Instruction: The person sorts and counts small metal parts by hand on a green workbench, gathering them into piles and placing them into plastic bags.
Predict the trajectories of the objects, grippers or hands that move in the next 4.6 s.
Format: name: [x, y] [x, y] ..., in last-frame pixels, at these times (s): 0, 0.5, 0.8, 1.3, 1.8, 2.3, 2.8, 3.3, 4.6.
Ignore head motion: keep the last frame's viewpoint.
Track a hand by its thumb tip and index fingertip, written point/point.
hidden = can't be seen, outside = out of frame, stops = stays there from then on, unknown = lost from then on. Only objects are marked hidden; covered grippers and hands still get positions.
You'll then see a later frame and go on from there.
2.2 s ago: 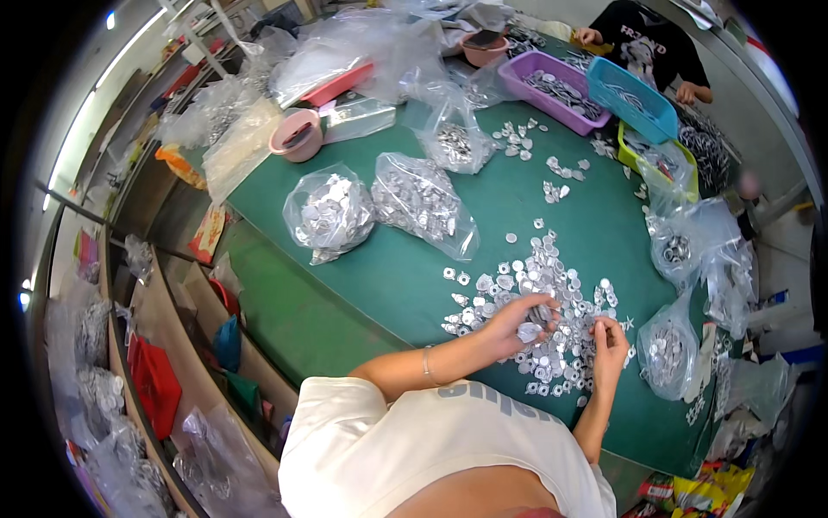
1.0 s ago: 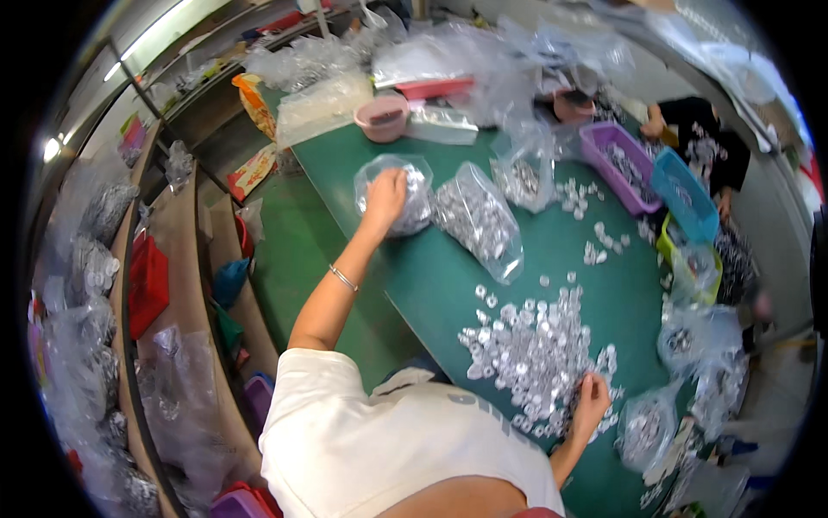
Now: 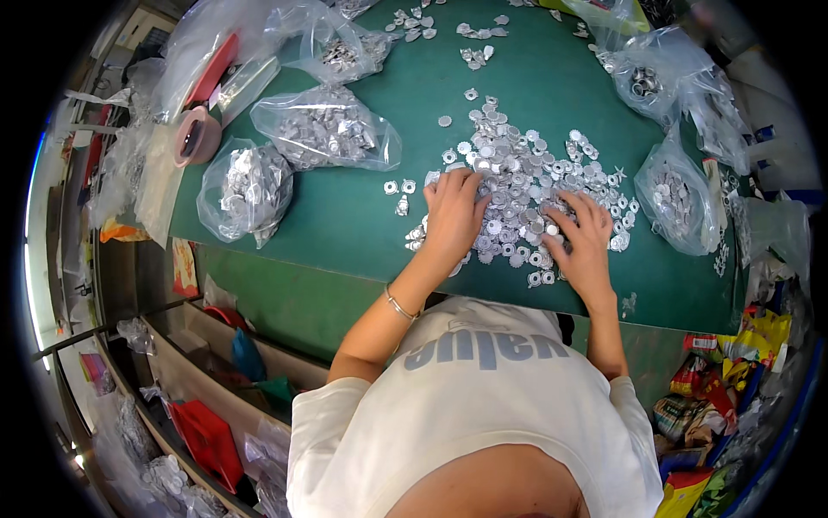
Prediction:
small silver metal piece: hidden hidden [543, 162] [533, 197] [535, 212] [524, 223] [520, 225] [516, 224] [510, 221]
left hand: [481, 197]/[480, 180] [433, 197]/[425, 176] [406, 221]/[397, 202] [406, 216]/[403, 204] [443, 220]/[451, 205] [519, 237]/[516, 224] [511, 231]/[513, 226] [503, 223]/[514, 229] [501, 221]/[507, 235]
right hand: [550, 237]/[553, 215] [510, 174]/[516, 165] [551, 167]/[537, 159] [535, 203]/[519, 184] [539, 217]/[531, 198] [532, 228]/[529, 212] [533, 231]/[525, 215] [525, 237]/[523, 222] [517, 226]/[507, 211]

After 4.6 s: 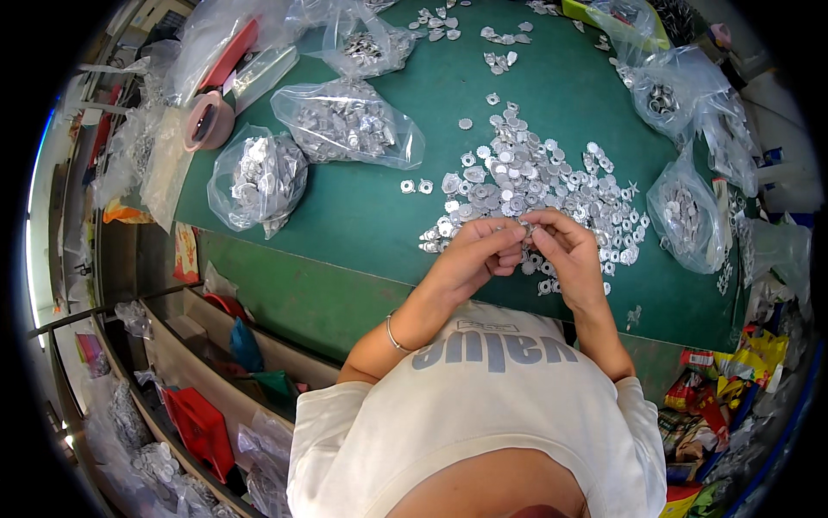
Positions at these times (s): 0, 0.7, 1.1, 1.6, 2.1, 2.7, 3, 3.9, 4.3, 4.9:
small silver metal piece: [527, 228] [530, 216] [515, 47] hidden hidden hidden hidden hidden hidden hidden
handful of small grey metal parts: hidden hidden hidden hidden [464, 226] [471, 195] [475, 180] hidden hidden hidden
left hand: [518, 227]/[523, 242] [513, 221]/[521, 221] [472, 213]/[485, 201] [490, 218]/[496, 201] [461, 198]/[470, 203] [492, 204]/[500, 192] [495, 182]/[505, 164] [510, 183]/[504, 170] [499, 175]/[498, 161] [522, 183]/[522, 163]
right hand: [533, 234]/[524, 218] [531, 222]/[537, 199] [525, 54]/[519, 49] [524, 163]/[517, 150] [551, 209]/[549, 187] [564, 210]/[563, 199] [635, 213]/[631, 201] [591, 229]/[599, 219] [641, 176]/[622, 184] [641, 181]/[628, 171]

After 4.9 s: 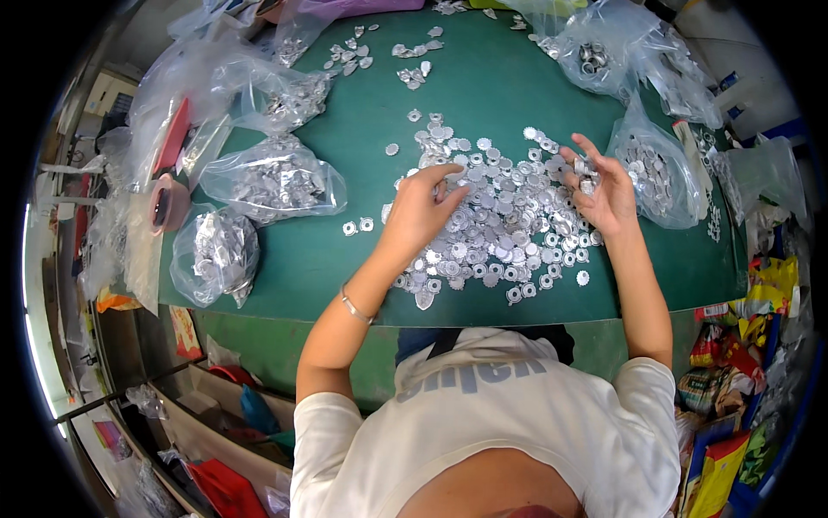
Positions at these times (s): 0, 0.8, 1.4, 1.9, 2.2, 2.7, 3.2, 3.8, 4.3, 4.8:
handful of small grey metal parts: hidden hidden hidden [409, 269] [422, 269] [408, 264] [220, 267] [296, 193] hidden hidden
handful of small silver metal parts: [585, 175] [598, 216] [527, 215] [456, 217] [453, 238] hidden hidden hidden hidden hidden
left hand: [464, 192]/[459, 172] [457, 269]/[468, 261] [431, 283]/[440, 273] [372, 258]/[411, 232] [388, 254]/[423, 234] [382, 241]/[394, 231] [199, 261]/[207, 250] [278, 178]/[284, 172] [262, 180]/[240, 163] [399, 219]/[390, 196]
right hand: [590, 151]/[575, 145] [571, 215]/[572, 217] [280, 82]/[283, 91] [452, 195]/[432, 196] [467, 210]/[442, 206] [420, 277]/[401, 246] [432, 269]/[423, 265] [327, 166]/[320, 130] [370, 161]/[364, 149] [448, 209]/[441, 184]

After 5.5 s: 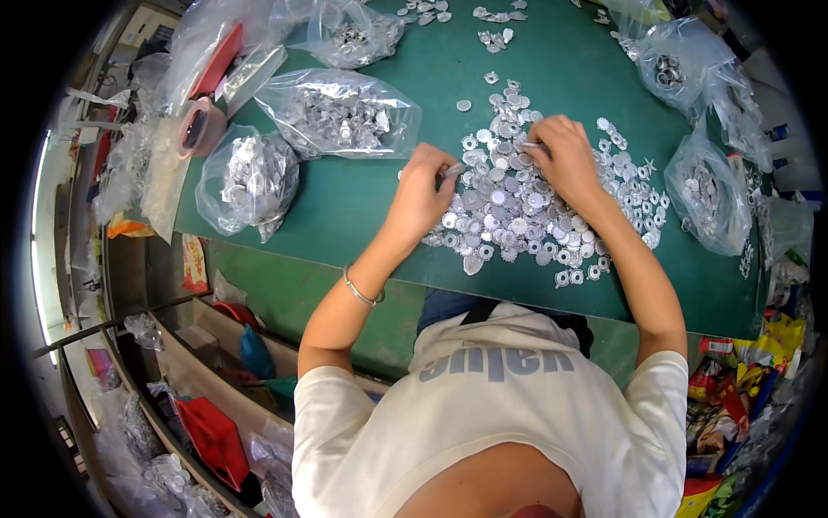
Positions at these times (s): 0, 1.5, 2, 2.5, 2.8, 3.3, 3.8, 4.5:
left hand: [451, 177]/[454, 154] [467, 169]/[473, 146] [472, 158]/[486, 150] [553, 240]/[564, 243] [500, 215]/[531, 188] [491, 255]/[523, 224] [451, 246]/[480, 216] [483, 198]/[480, 177]
right hand: [535, 145]/[538, 132] [598, 120]/[585, 130] [626, 226]/[620, 229] [634, 202]/[644, 184] [602, 221]/[607, 199] [604, 159]/[607, 139] [568, 222]/[556, 196] [550, 182]/[540, 162]

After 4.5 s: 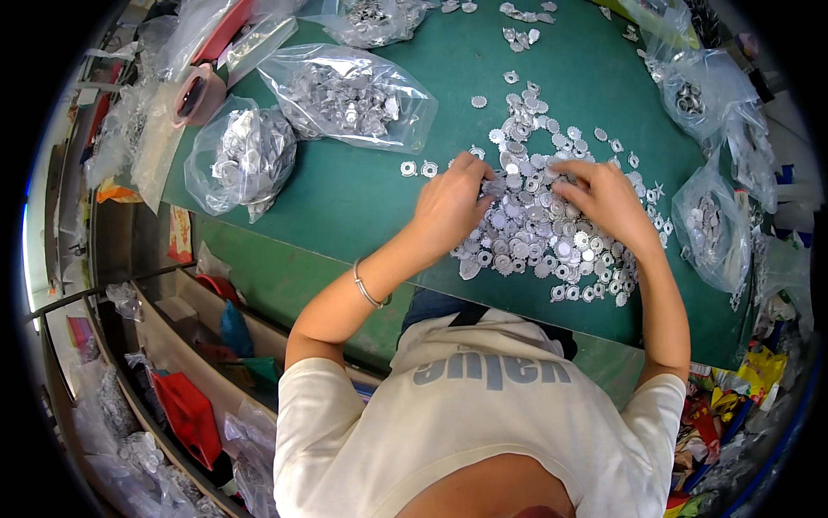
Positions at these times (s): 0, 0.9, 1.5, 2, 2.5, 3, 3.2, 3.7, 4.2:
handful of flat silver metal discs: hidden [424, 201] hidden hidden hidden hidden [531, 147] [446, 215] [391, 219]
left hand: [487, 200]/[486, 178] [442, 166]/[442, 178] [458, 197]/[465, 176] [453, 181]/[459, 171] [495, 150]/[493, 164] [529, 158]/[522, 140] [531, 157]/[534, 139] [456, 180]/[470, 178] [417, 202]/[418, 190]
right hand: [558, 192]/[551, 171] [571, 115]/[556, 111] [532, 134]/[517, 117] [539, 142]/[526, 125] [540, 164]/[534, 147] [577, 142]/[576, 142] [578, 112]/[561, 91] [583, 190]/[559, 181] [551, 187]/[560, 158]

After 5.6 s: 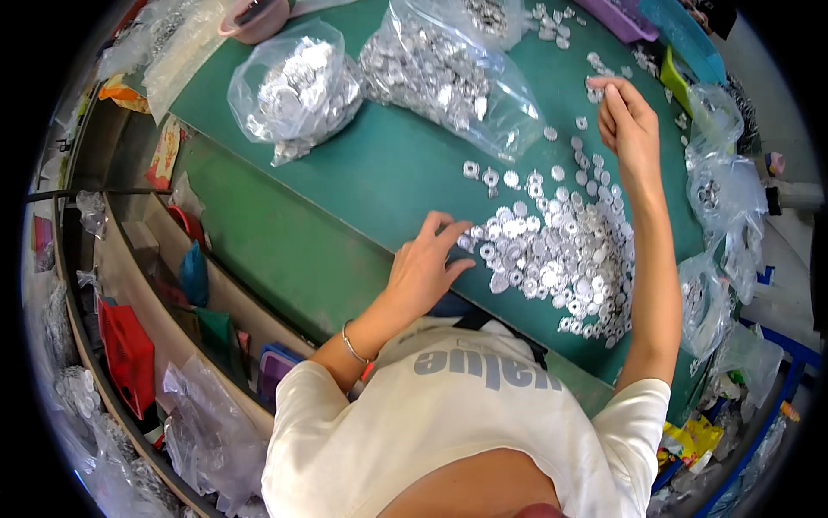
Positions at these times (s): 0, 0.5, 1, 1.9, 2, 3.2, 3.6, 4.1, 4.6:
round clear plastic bag of shiny metal parts: [295, 89] [295, 89] [295, 89] [295, 89] [295, 89] [295, 89] [306, 87] [311, 85] [315, 85]
handful of flat silver metal discs: hidden hidden [467, 221] [481, 244] [483, 246] hidden hidden hidden hidden
handful of flat silver metal pieces: hidden [602, 281] [576, 271] [584, 268] [579, 265] hidden hidden hidden hidden
left hand: [468, 264]/[467, 227] [473, 250]/[475, 222] [479, 228]/[479, 211] [507, 165]/[522, 167] [501, 196]/[532, 211] [288, 84]/[287, 72] [265, 49]/[261, 46] [255, 42]/[253, 44] [234, 45]/[237, 50]
right hand: [606, 88]/[585, 90] [597, 240]/[580, 237] [599, 228]/[572, 226] [609, 233]/[591, 227] [609, 235]/[588, 223] [560, 266]/[552, 260] [521, 258]/[513, 247] [339, 56]/[350, 74] [372, 36]/[384, 63]

